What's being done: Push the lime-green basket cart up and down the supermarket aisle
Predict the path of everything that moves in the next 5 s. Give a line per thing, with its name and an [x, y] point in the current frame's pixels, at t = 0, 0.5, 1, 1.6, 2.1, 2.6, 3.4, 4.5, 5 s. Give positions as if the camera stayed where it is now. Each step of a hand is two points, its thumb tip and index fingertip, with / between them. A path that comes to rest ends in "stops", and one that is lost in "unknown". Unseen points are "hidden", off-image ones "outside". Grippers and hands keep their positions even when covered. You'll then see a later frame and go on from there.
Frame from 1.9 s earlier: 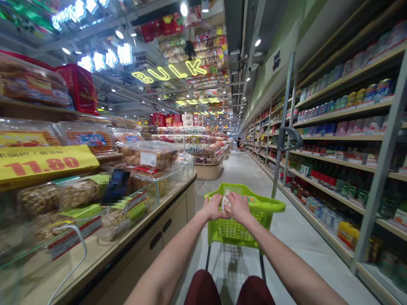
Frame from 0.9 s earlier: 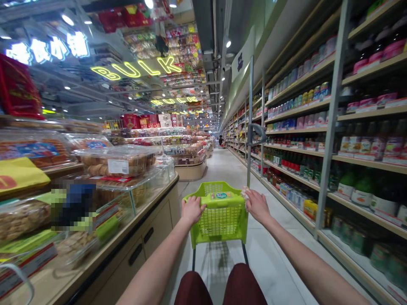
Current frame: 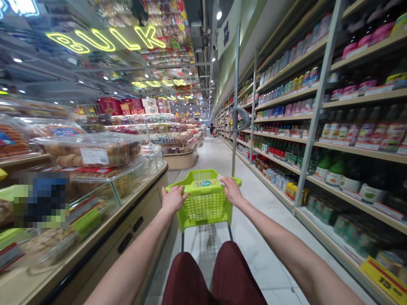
lime-green basket cart: [203, 202] [206, 199] [202, 197] [202, 199] [200, 198] [195, 194] [195, 197] [197, 193] [198, 194]
crumpled white wipe: [221, 180] [230, 176] [221, 174] [218, 175] [213, 179] [218, 174] [230, 178] [218, 182] [227, 183]
left hand: [187, 190]/[185, 188] [196, 191]/[191, 191] [197, 193]/[190, 184] [205, 192]/[199, 187] [212, 189]/[206, 193] [210, 193]/[208, 187] [214, 198]/[208, 187] [215, 200]/[213, 187] [210, 205]/[209, 190]
right hand: [228, 187]/[220, 180] [232, 180]/[228, 175] [226, 181]/[220, 174] [220, 180]/[218, 173] [216, 182]/[212, 179] [221, 177]/[217, 174] [235, 183]/[228, 178] [220, 190]/[214, 185] [231, 190]/[225, 185]

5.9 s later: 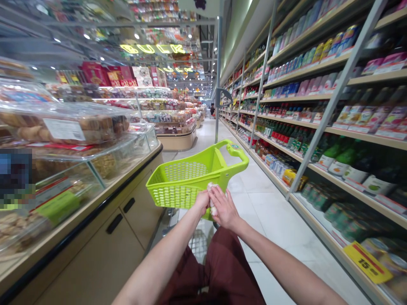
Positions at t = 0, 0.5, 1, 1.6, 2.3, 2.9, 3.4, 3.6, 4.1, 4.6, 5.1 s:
lime-green basket cart: [193, 179] [193, 179] [193, 180] [194, 179] [195, 178] [197, 178] [199, 178] stops
crumpled white wipe: [212, 195] [227, 181] [221, 193] [217, 193] [208, 194] [195, 199] [183, 190] [178, 200] [168, 204] [159, 199] [169, 186]
left hand: [215, 188]/[215, 191] [216, 192]/[217, 189] [202, 210]/[206, 194] [197, 209]/[201, 194] [188, 210]/[191, 195] [180, 213]/[183, 198] [170, 215]/[173, 199] [165, 217]/[167, 202] [151, 226]/[153, 211] [150, 224]/[152, 208] [157, 215]/[158, 199]
right hand: [216, 213]/[209, 194] [234, 191]/[227, 179] [225, 203]/[217, 197] [221, 203]/[214, 198] [211, 203]/[204, 197] [199, 206]/[192, 202] [186, 201]/[179, 197] [180, 207]/[174, 204] [170, 212]/[165, 209] [161, 208]/[157, 205] [175, 195]/[167, 192]

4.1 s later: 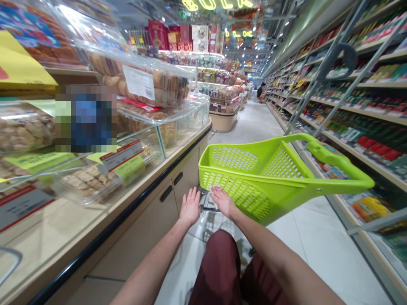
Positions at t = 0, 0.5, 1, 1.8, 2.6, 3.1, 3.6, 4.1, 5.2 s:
lime-green basket cart: [262, 179] [264, 178] [269, 180] [264, 179] [267, 180] [265, 179] [267, 180] [265, 179] [275, 174]
crumpled white wipe: [214, 191] [207, 182] [223, 174] [246, 190] [292, 181] [293, 200] [317, 175] [334, 171] [285, 168]
left hand: [196, 208]/[199, 192] [197, 206]/[199, 190] [208, 203]/[210, 184] [239, 207]/[241, 188] [268, 205]/[273, 185] [282, 214]/[288, 194] [287, 216]/[296, 196] [248, 191]/[249, 173] [297, 186]/[295, 167]
right hand: [215, 200]/[210, 195] [208, 193]/[203, 188] [227, 186]/[219, 179] [250, 202]/[241, 196] [300, 198]/[287, 186] [300, 216]/[284, 204] [319, 193]/[308, 179] [340, 187]/[328, 172] [284, 176]/[282, 164]

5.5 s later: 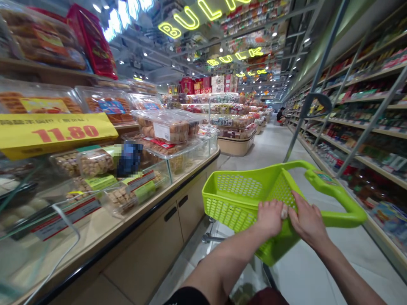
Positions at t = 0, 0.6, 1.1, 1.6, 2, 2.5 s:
lime-green basket cart: [261, 205] [252, 202] [253, 199] [257, 204] [256, 201] [253, 202]
crumpled white wipe: [284, 211] [277, 207] [261, 207] [233, 200] [276, 211] [241, 202]
left hand: [284, 218]/[284, 206] [276, 217]/[282, 206] [244, 211]/[254, 201] [227, 205]/[235, 198] [274, 222]/[283, 214] [232, 211]/[243, 200]
right hand: [290, 206]/[291, 193] [288, 216]/[286, 204] [287, 220]/[282, 207] [290, 223]/[285, 209] stops

